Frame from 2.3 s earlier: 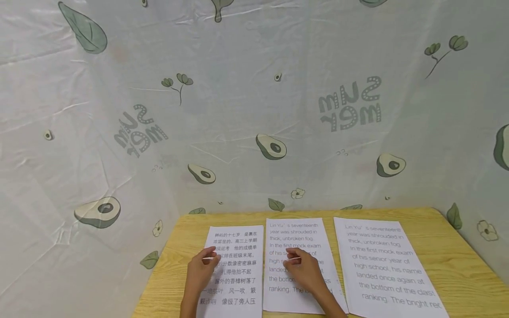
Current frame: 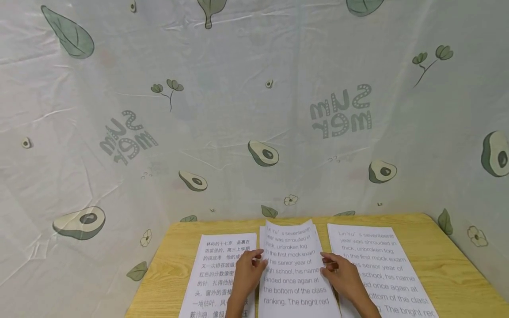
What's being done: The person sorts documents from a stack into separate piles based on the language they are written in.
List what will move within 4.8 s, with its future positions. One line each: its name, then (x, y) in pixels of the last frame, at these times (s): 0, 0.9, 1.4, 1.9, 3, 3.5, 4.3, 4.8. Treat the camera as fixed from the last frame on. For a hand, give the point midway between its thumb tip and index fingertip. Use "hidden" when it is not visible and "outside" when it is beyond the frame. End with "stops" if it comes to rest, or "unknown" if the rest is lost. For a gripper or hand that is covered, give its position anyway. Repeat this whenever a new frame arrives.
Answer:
white sheet with English text: (294, 267) (294, 267) (294, 264) (299, 262) (346, 268) (365, 270) (380, 273) (380, 275)
left hand: (271, 256) (264, 255) (264, 255) (269, 253) (311, 254) (329, 253) (346, 256) (345, 254)
right hand: (326, 262) (329, 256) (330, 255) (336, 253) (384, 259) (405, 263) (421, 266) (423, 267)

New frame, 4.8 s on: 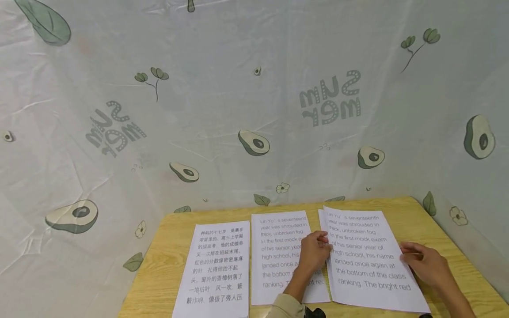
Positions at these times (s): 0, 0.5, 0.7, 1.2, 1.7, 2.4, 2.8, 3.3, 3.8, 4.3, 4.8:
white sheet with English text: (285, 254) (285, 254) (285, 254) (285, 254) (285, 254) (285, 254) (284, 254) (284, 252) (288, 246) (290, 244) (310, 245)
left hand: (335, 239) (305, 234) (291, 234) (264, 235) (254, 240) (258, 245) (260, 244) (259, 242) (257, 237) (260, 236) (279, 235)
right hand: (407, 247) (386, 243) (370, 244) (341, 241) (320, 241) (317, 246) (315, 245) (315, 242) (321, 235) (326, 232) (346, 235)

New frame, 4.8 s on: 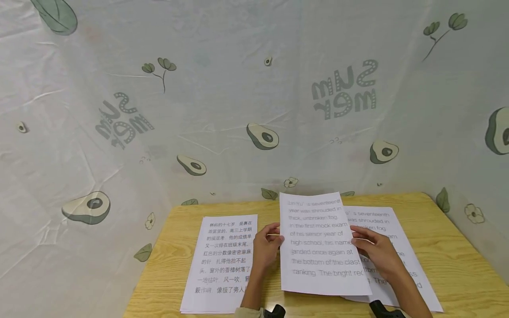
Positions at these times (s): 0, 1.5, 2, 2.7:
white sheet with English text: (318, 241) (367, 250) (377, 252) (378, 254)
left hand: (287, 231) (332, 234) (341, 236) (342, 238)
right hand: (356, 233) (404, 240) (411, 241) (417, 247)

